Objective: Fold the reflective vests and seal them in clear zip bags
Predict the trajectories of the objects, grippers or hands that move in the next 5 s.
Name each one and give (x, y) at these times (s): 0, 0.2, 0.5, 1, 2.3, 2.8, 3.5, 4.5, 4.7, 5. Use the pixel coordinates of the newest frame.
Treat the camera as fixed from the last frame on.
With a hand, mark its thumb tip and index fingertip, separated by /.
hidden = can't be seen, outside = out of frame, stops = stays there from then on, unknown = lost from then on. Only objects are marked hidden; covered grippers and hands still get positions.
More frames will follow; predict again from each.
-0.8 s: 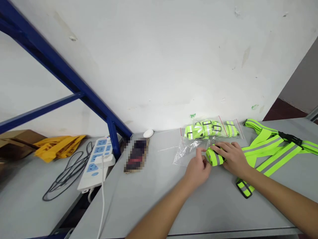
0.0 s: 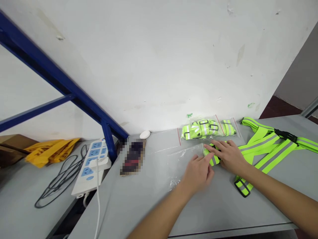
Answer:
folded neon reflective vest: (216, 153) (215, 154) (215, 156) (215, 156) (208, 160) (211, 156) (213, 154) (216, 151) stops
clear zip bag: (184, 169) (188, 167) (189, 164) (197, 191) (197, 192) (196, 194) (196, 194) (198, 185) stops
left hand: (209, 168)/(215, 156) (205, 160)/(203, 149) (204, 159)/(202, 145) (209, 169)/(207, 146) (209, 154)/(207, 151) (215, 157)/(207, 143) (218, 163)/(201, 142) (217, 166)/(223, 168) (219, 165)/(223, 166) (220, 165)/(223, 166)
right hand: (221, 152)/(206, 146) (222, 153)/(207, 145) (220, 152)/(206, 151) (222, 152)/(207, 149) (219, 166)/(201, 150) (216, 151)/(221, 146) (211, 149)/(207, 144) (215, 145)/(215, 150) (216, 145)/(215, 151) (214, 152)/(211, 151)

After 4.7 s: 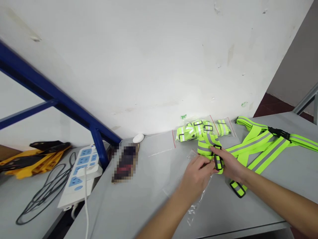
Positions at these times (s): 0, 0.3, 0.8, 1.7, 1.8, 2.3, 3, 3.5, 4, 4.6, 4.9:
folded neon reflective vest: (210, 153) (209, 152) (223, 136) (211, 153) (211, 154) (210, 153) (215, 144) (214, 167) (212, 162) (215, 166) (212, 160)
clear zip bag: (193, 189) (192, 190) (193, 187) (183, 165) (183, 162) (178, 171) (189, 144) (195, 132) (193, 132) (198, 133) (202, 130)
left hand: (213, 167)/(217, 168) (215, 167)/(218, 168) (204, 166)/(208, 153) (199, 164)/(202, 165) (198, 164)/(201, 164) (201, 161)/(206, 156) (223, 189)/(221, 191) (199, 156)/(202, 151) (190, 159)/(200, 154) (199, 158)/(206, 157) (197, 156)/(195, 152)
right hand: (210, 147)/(210, 153) (207, 155)/(205, 153) (221, 143)/(217, 131) (220, 151)/(204, 148) (219, 153)/(204, 149) (215, 155)/(199, 147) (221, 150)/(210, 136) (206, 166)/(202, 162) (207, 159)/(204, 149) (208, 162)/(205, 158) (209, 156)/(206, 149)

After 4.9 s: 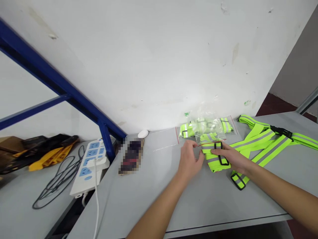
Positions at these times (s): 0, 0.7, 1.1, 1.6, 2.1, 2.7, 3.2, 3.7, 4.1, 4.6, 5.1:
folded neon reflective vest: (215, 155) (213, 157) (212, 158) (209, 156) (201, 148) (201, 145) (201, 144) (204, 142) (203, 141) (202, 140) (198, 145)
clear zip bag: (205, 126) (202, 129) (199, 135) (195, 136) (189, 135) (191, 131) (194, 133) (199, 135) (198, 135) (200, 137) (199, 146)
left hand: (200, 151)/(198, 147) (210, 150)/(211, 148) (212, 152)/(213, 148) (211, 152)/(208, 146) (202, 146)/(199, 141) (199, 144)/(200, 139) (202, 146)/(204, 143) (206, 148)/(207, 146) (206, 148)/(210, 145) (210, 150)/(217, 151) (214, 161)/(217, 184)
right hand: (211, 150)/(208, 144) (209, 154)/(206, 147) (208, 153)/(207, 144) (211, 142)/(213, 141) (212, 149)/(213, 140) (207, 153)/(208, 145) (209, 152)/(208, 146) (212, 147)/(215, 148) (212, 144)/(213, 146) (210, 146)/(217, 150) (213, 146)/(215, 148)

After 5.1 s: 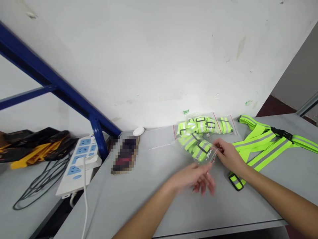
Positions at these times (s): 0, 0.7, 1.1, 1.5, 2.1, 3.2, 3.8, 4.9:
folded neon reflective vest: (196, 146) (190, 154) (191, 159) (193, 165) (195, 163) (198, 165) (197, 164) (187, 172)
clear zip bag: (197, 147) (192, 158) (194, 166) (196, 170) (198, 165) (202, 166) (200, 164) (188, 171)
left hand: (213, 164)/(215, 189) (197, 163)/(203, 148) (199, 155)/(201, 143) (193, 147)/(191, 140) (194, 149)/(185, 150) (209, 177)/(202, 153) (209, 167)/(200, 150) (188, 145)/(186, 141)
right hand: (212, 147)/(214, 150) (211, 165)/(209, 164) (209, 165)/(206, 159) (205, 162)/(206, 166) (213, 162)/(212, 158) (208, 172)/(221, 168) (206, 157)/(212, 164) (207, 155)/(210, 158)

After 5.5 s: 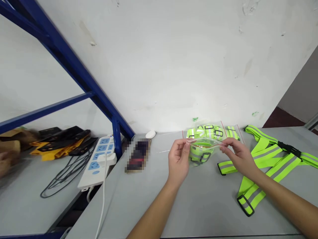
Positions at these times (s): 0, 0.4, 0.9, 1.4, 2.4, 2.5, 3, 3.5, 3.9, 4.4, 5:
folded neon reflective vest: (201, 152) (203, 157) (206, 159) (206, 161) (216, 163) (216, 161) (216, 161) (216, 162) (216, 161) (207, 160) (211, 152)
clear zip bag: (202, 150) (204, 156) (206, 159) (207, 160) (215, 164) (215, 162) (216, 162) (216, 163) (216, 162) (208, 159) (213, 152)
left hand: (188, 143)/(190, 143) (210, 160)/(194, 143) (211, 160)/(198, 145) (214, 163)/(202, 148) (216, 165)/(217, 163) (215, 165)/(216, 165) (215, 164)/(215, 162) (214, 164)/(216, 165) (212, 162)/(214, 163) (197, 153)/(201, 157) (210, 158)/(205, 141)
right hand: (221, 148)/(221, 148) (223, 150)/(222, 153) (223, 156)/(225, 161) (219, 161)/(220, 160) (222, 160)/(222, 164) (221, 160)/(221, 162) (224, 161)/(224, 165) (222, 162)/(221, 167) (221, 161)/(224, 164) (223, 157)/(223, 160) (221, 149)/(227, 157)

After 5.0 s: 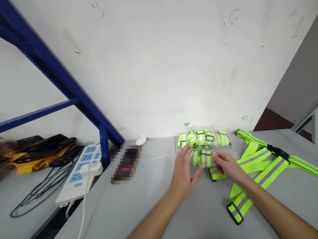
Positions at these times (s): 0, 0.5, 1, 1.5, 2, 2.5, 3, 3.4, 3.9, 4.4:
folded neon reflective vest: (201, 159) (196, 169) (190, 168) (188, 173) (189, 171) (183, 172) (190, 169) (189, 170) (185, 172) (223, 128)
clear zip bag: (203, 159) (199, 170) (191, 167) (189, 171) (190, 169) (185, 170) (191, 168) (190, 170) (186, 172) (223, 128)
left hand: (200, 166)/(194, 148) (196, 166)/(194, 157) (187, 158)/(189, 153) (186, 162)/(185, 155) (186, 163)/(186, 154) (175, 163)/(183, 158) (189, 163)/(186, 154) (188, 163)/(188, 156) (178, 178)/(187, 166) (203, 144)/(202, 128)
right hand: (211, 156)/(217, 164) (211, 178)/(216, 186) (185, 178)/(187, 156) (185, 185)/(184, 159) (185, 186)/(186, 160) (185, 179)/(186, 158) (187, 179)/(188, 158) (187, 184)/(189, 158) (188, 182)/(184, 159) (227, 134)/(227, 125)

